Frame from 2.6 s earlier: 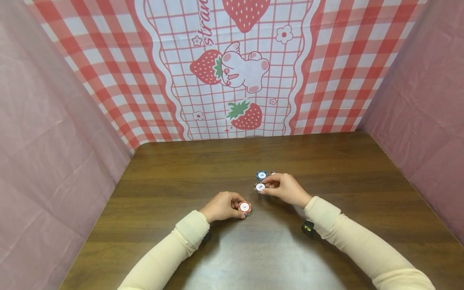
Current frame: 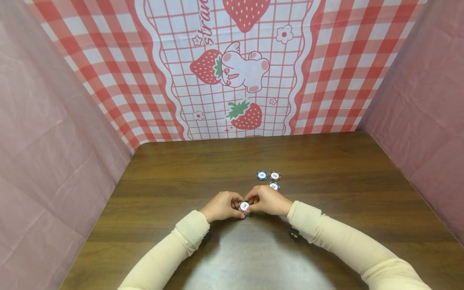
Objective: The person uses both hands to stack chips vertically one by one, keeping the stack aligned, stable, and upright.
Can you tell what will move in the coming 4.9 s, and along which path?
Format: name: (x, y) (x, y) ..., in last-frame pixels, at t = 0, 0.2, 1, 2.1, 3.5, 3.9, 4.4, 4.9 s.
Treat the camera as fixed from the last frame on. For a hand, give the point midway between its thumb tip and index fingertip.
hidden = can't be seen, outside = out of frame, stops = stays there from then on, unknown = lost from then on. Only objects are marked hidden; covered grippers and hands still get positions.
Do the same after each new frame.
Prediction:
blue and white poker chip: (274, 187) (274, 187) (274, 187) (274, 187) (272, 188) (272, 189) (270, 189) (263, 190)
right hand: (250, 207) (250, 207) (254, 197) (277, 184) (276, 189) (277, 190) (275, 189) (268, 191)

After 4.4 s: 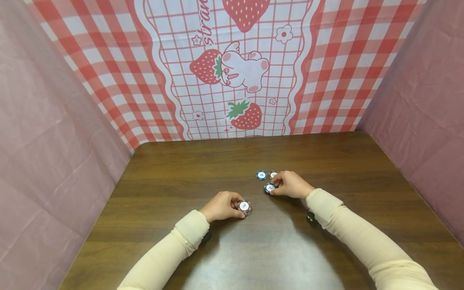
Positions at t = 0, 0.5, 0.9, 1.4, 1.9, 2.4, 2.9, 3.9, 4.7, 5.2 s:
blue and white poker chip: (270, 188) (263, 190) (257, 191) (251, 196) (246, 200) (245, 204) stops
right hand: (275, 189) (268, 191) (263, 193) (257, 196) (251, 200) (250, 204) (249, 206) (249, 204) (264, 178) (275, 171)

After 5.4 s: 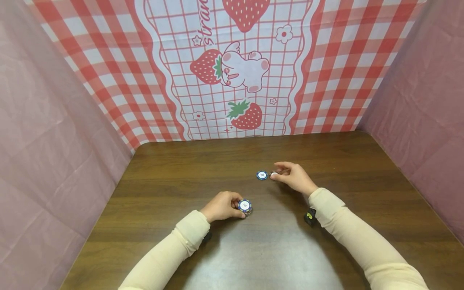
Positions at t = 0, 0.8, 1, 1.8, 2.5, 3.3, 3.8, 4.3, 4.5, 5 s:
brown and white poker chip: (275, 176) (275, 176) (275, 176) (275, 176) (274, 178) (271, 174) (257, 184) (249, 194) (246, 197) (245, 202)
right hand: (277, 170) (278, 173) (278, 174) (278, 178) (279, 180) (274, 175) (263, 184) (253, 194) (251, 197) (249, 202)

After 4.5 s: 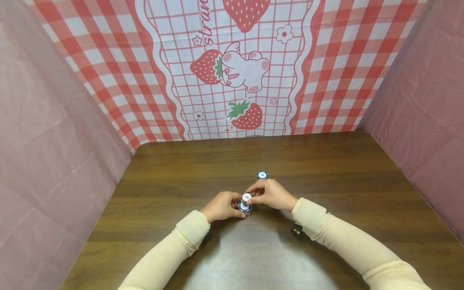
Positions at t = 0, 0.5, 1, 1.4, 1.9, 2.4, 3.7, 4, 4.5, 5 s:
right hand: (251, 198) (249, 202) (248, 205) (248, 205) (248, 204) (251, 189) (265, 168) (264, 169) (265, 173) (266, 176)

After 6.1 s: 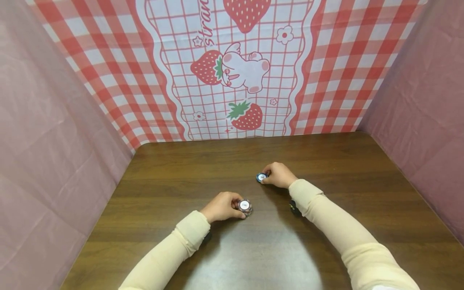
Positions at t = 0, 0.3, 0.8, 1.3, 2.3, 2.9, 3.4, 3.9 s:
blue and white poker chip: (262, 178) (261, 177) (259, 181) (254, 189) (244, 200) (241, 203) (243, 203) hidden
right hand: (266, 179) (266, 178) (263, 182) (259, 189) (248, 201) stops

